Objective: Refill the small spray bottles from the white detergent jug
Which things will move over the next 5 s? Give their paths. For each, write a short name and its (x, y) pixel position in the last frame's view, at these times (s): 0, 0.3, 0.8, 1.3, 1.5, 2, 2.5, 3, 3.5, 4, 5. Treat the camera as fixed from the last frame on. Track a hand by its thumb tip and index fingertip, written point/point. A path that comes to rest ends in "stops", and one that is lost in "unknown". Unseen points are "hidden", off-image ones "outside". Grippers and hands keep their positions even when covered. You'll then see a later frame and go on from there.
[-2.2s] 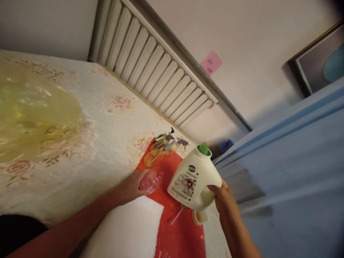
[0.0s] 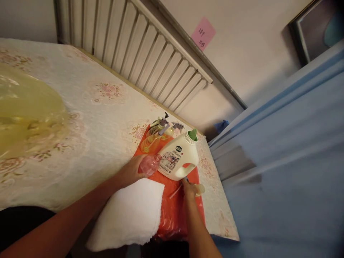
grey and green spray head: (187, 181) (189, 179) (197, 175) (207, 182) (206, 175) (191, 141) (166, 149) (160, 153) (161, 154) stops
right hand: (183, 177)/(185, 177) (185, 176)/(187, 177) (196, 172)/(196, 174) (206, 188)/(206, 186) (203, 183)/(204, 179) (186, 149)/(189, 143) (163, 156)/(166, 149) (157, 161)/(160, 155) (153, 161)/(159, 157) stops

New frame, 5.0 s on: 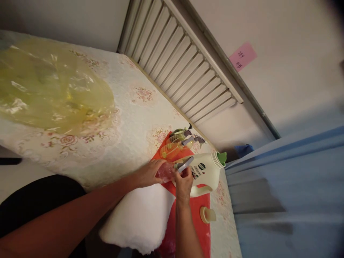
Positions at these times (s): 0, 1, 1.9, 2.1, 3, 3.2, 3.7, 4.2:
pink spray bottle: (166, 172) (166, 172) (166, 172) (166, 172) (164, 173) (167, 171) (200, 209) (228, 203)
grey and green spray head: (184, 165) (184, 165) (184, 165) (183, 165) (183, 165) (190, 166) (240, 206) (257, 202)
left hand: (165, 180)/(168, 165) (164, 180)/(168, 165) (164, 180)/(168, 166) (163, 180)/(168, 165) (158, 206)/(159, 202) (157, 204)/(158, 201) (156, 197)/(158, 198) (158, 193)/(158, 192)
right hand: (174, 169)/(178, 168) (174, 168)/(177, 166) (174, 167)/(176, 166) (172, 168)/(178, 165) (173, 166)/(173, 166) (178, 167)/(178, 166) (219, 207)/(214, 200) (244, 201)/(237, 197)

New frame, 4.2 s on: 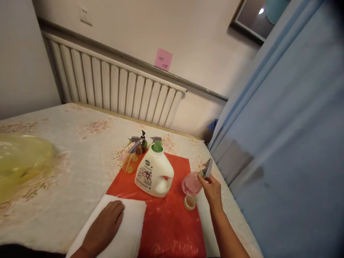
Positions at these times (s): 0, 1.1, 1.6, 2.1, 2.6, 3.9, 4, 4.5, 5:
pink spray bottle: (192, 183) (186, 160) stops
grey and green spray head: (207, 169) (193, 149) stops
folded white cloth: (113, 229) (113, 229) (113, 229) (113, 229) (113, 229) (121, 251) (127, 257) outside (167, 232)
left hand: (124, 211)/(125, 211) (118, 217)/(122, 210) (122, 212)/(125, 209) (122, 212)/(125, 212) (122, 212)/(125, 212) (112, 234)/(113, 237) (113, 254)/outside (148, 243)/(150, 241) (162, 217)/(167, 207)
right hand: (199, 174)/(198, 174) (190, 153)/(190, 154) (192, 166)/(191, 163) (171, 218)/(164, 210) (173, 229)/(166, 221) (154, 248)/(160, 218) (151, 253)/(153, 224) (186, 250)/(183, 244) (175, 214)/(174, 200)

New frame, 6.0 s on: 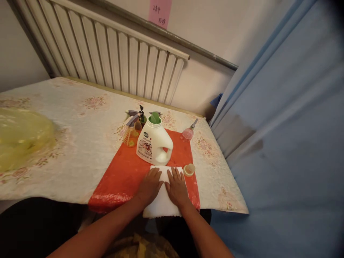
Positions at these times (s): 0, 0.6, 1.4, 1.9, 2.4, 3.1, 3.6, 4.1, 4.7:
folded white cloth: (164, 191) (164, 191) (165, 194) (165, 196) (163, 203) (165, 220) (135, 229) (104, 249) (84, 242)
left hand: (160, 180)/(161, 172) (154, 170)/(153, 168) (164, 180)/(165, 181) (161, 179)/(163, 180) (159, 185)/(161, 185) (151, 211)/(156, 209) (107, 228)/(120, 222) (69, 252)/(70, 256) (71, 206)/(81, 202)
right hand: (166, 182)/(167, 170) (167, 182)/(168, 170) (167, 183)/(167, 173) (167, 183)/(167, 173) (167, 190)/(167, 178) (180, 194)/(172, 184) (167, 232)/(160, 232) (144, 245)/(136, 241) (135, 204)/(139, 199)

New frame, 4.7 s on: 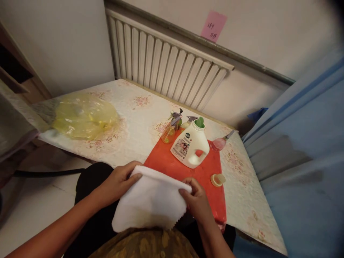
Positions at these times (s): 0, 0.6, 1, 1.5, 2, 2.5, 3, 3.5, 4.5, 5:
folded white cloth: (152, 200) (157, 180) (157, 181) (153, 179) stops
yellow spray bottle: (168, 134) (168, 134) (168, 134) (168, 134) (168, 134) (168, 134) (167, 133) (162, 138) (163, 149) (164, 149)
grey and orange spray head: (176, 120) (176, 120) (176, 120) (176, 120) (176, 120) (174, 120) (173, 120) (166, 122) (170, 136) (171, 136)
left hand: (141, 173)/(143, 173) (151, 157)/(154, 155) (152, 158)/(154, 152) (158, 172)/(163, 162) (160, 158)/(160, 148) (170, 141)/(162, 126) (170, 138)/(167, 131) (166, 142)/(160, 132) (163, 153)/(162, 141) (163, 155)/(164, 141)
right hand: (179, 189)/(181, 186) (175, 167)/(175, 165) (177, 167)/(178, 159) (161, 177)/(164, 165) (162, 177)/(164, 166) (160, 176)/(164, 165) (160, 176)/(164, 165) (160, 176)/(164, 165) (163, 177)/(164, 164) (170, 164)/(172, 159)

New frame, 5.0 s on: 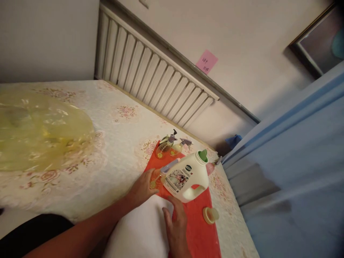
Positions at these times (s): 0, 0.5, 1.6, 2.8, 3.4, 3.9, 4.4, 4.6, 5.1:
grey and orange spray head: (169, 166) (169, 168) (168, 167) (199, 158) (205, 162) (210, 166) (214, 169) (215, 168) (196, 168)
right hand: (166, 207)/(168, 198) (160, 173)/(164, 172) (163, 173)/(162, 170) (189, 167)/(193, 159) (194, 169)/(199, 164) (200, 172)/(205, 166) (202, 172)/(206, 168) (202, 173)/(207, 167) (186, 178)/(190, 167)

